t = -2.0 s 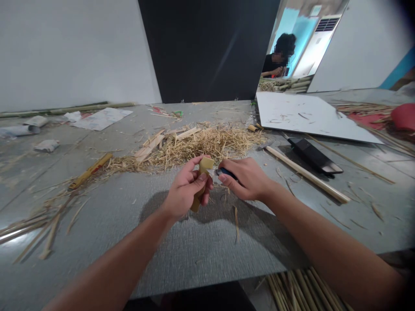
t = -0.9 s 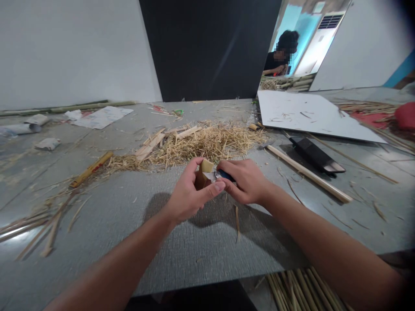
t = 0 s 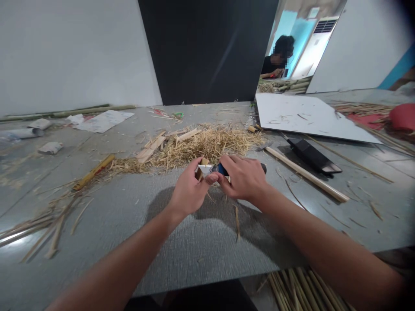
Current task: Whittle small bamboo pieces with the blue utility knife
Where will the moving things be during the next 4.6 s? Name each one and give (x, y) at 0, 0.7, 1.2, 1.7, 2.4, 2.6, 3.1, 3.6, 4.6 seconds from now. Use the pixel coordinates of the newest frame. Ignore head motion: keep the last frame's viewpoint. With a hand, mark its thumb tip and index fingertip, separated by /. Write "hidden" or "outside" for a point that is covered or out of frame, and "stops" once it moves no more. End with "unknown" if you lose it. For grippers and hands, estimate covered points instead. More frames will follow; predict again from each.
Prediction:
small flat bamboo piece: (204, 166) (187, 166) (190, 164) (194, 168) (194, 167) (194, 165) (194, 171) (193, 167) (191, 177)
blue and black utility knife: (227, 169) (224, 157) (209, 170) (209, 175) (212, 176) (214, 175) (217, 168) (218, 165) (227, 153)
left hand: (218, 174)/(208, 165) (199, 160)/(196, 159) (200, 164)/(201, 165) (206, 170)/(204, 165) (208, 171)/(203, 170) (206, 172)/(204, 165) (207, 167)/(202, 161) (206, 163)/(199, 173) (206, 169)/(208, 169)
right hand: (215, 173)/(223, 168) (212, 156)/(219, 157) (196, 175)/(200, 170) (199, 181)/(203, 177) (201, 183)/(203, 174) (201, 179)/(206, 173) (205, 173)/(214, 168) (207, 168)/(217, 163) (217, 152)/(221, 153)

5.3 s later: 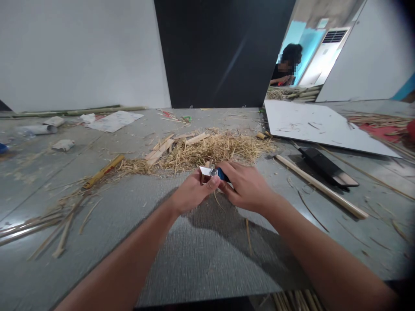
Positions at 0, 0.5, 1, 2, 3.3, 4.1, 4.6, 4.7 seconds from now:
small flat bamboo piece: (206, 177) (209, 171) (210, 170) (193, 167) (199, 180) (198, 186) stops
blue and black utility knife: (225, 175) (226, 180) (226, 179) (265, 141) (238, 152) (232, 153) (236, 154) (235, 160)
left hand: (223, 176)/(214, 186) (224, 179)/(217, 189) (221, 177)/(215, 190) (207, 164)/(195, 179) (221, 182)/(208, 181) (207, 168)/(207, 177) (191, 158)/(210, 174) (193, 158)/(210, 174)
right hand: (216, 181)/(220, 176) (217, 186)/(224, 182) (216, 184)/(224, 181) (248, 143)/(256, 148) (235, 158)/(236, 148) (231, 166)/(235, 138) (233, 163)/(233, 140) (233, 167)/(231, 142)

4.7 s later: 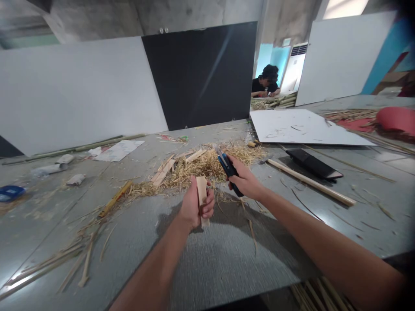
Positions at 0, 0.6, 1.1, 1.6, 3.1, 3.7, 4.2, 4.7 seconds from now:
small flat bamboo piece: (203, 199) (203, 198) (198, 191) (198, 179) (198, 175) (193, 180) stops
blue and black utility knife: (230, 170) (225, 171) (222, 170) (218, 186) (220, 179) (228, 172) (229, 174) hidden
left hand: (194, 175)/(211, 186) (196, 175)/(210, 184) (207, 180)/(205, 177) (209, 179)/(207, 179) (210, 178)/(202, 183) (206, 177)/(198, 183) (208, 179)/(200, 183) (205, 176)/(204, 179)
right hand: (230, 177)/(225, 155) (228, 178)/(221, 157) (222, 178)/(218, 165) (216, 192)/(216, 182) (218, 184)/(224, 177) (223, 171)/(225, 176) (229, 177)/(224, 176) unknown

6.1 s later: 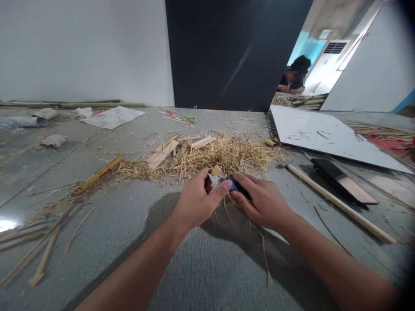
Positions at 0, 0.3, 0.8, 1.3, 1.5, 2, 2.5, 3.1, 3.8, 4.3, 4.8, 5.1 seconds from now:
small flat bamboo piece: (215, 173) (214, 172) (210, 172) (205, 175) (212, 174) (213, 174) (210, 176) (200, 170) (215, 175) (216, 176) (218, 176) (214, 176)
blue and black utility knife: (236, 186) (237, 183) (236, 179) (240, 175) (236, 188) (235, 186) (235, 181) (262, 154) (237, 187) stops
left hand: (230, 183)/(219, 183) (230, 182)/(214, 186) (227, 177)/(209, 187) (225, 177)/(208, 184) (230, 180)/(213, 192) (226, 181)/(213, 188) (227, 178)/(209, 187) (214, 168)/(202, 184) (229, 184)/(221, 184) (231, 186)/(224, 182) (233, 187)/(225, 177) (231, 186)/(217, 189)
right hand: (231, 192)/(228, 180) (232, 191)/(233, 180) (229, 187)/(234, 176) (236, 181)/(237, 170) (226, 195)/(225, 180) (229, 192)/(229, 180) (228, 188)/(235, 178) (250, 163)/(257, 163) (230, 193)/(227, 178) (231, 195)/(227, 181) (232, 196)/(229, 184) (232, 192)/(236, 184)

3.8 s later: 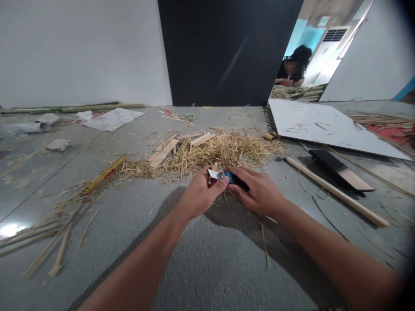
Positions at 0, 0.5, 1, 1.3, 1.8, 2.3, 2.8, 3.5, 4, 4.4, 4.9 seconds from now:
left hand: (228, 177)/(221, 177) (229, 179)/(223, 176) (231, 179)/(224, 171) (230, 179)/(216, 182) (228, 177)/(208, 185) (227, 173)/(214, 181) (231, 177)/(219, 181) (231, 179)/(219, 184) (228, 174)/(219, 183) (224, 173)/(214, 184) (220, 168)/(214, 181)
right hand: (229, 186)/(225, 172) (230, 188)/(226, 175) (231, 189)/(228, 178) (231, 185)/(235, 177) (228, 182)/(238, 177) (228, 182)/(231, 173) (229, 189)/(230, 179) (231, 186)/(238, 178) (232, 182)/(238, 175) (228, 181)/(234, 174) (228, 179)/(234, 176)

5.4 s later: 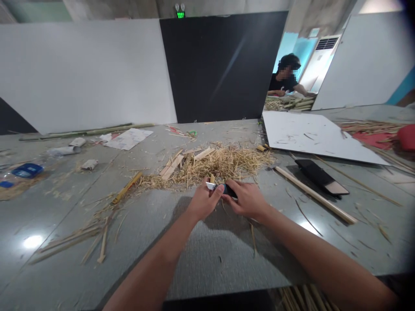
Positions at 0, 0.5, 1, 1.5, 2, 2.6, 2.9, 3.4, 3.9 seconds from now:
blue and black utility knife: (228, 190) (229, 191) (231, 191) (231, 191) (233, 190) (234, 186) (233, 186) (235, 182) (232, 189)
left hand: (222, 186)/(217, 191) (222, 187)/(216, 189) (225, 189)/(217, 189) (226, 190)/(220, 191) (228, 191)/(218, 189) (227, 186)/(214, 191) (225, 186)/(213, 192) (221, 184)/(209, 188) (224, 187)/(212, 189)
right hand: (223, 197)/(226, 189) (223, 195)/(228, 190) (224, 196)/(230, 193) (226, 197)/(232, 194) (227, 197)/(234, 194) (226, 193)/(236, 188) (225, 192)/(234, 186) (229, 186)/(235, 183) (224, 195)/(230, 190)

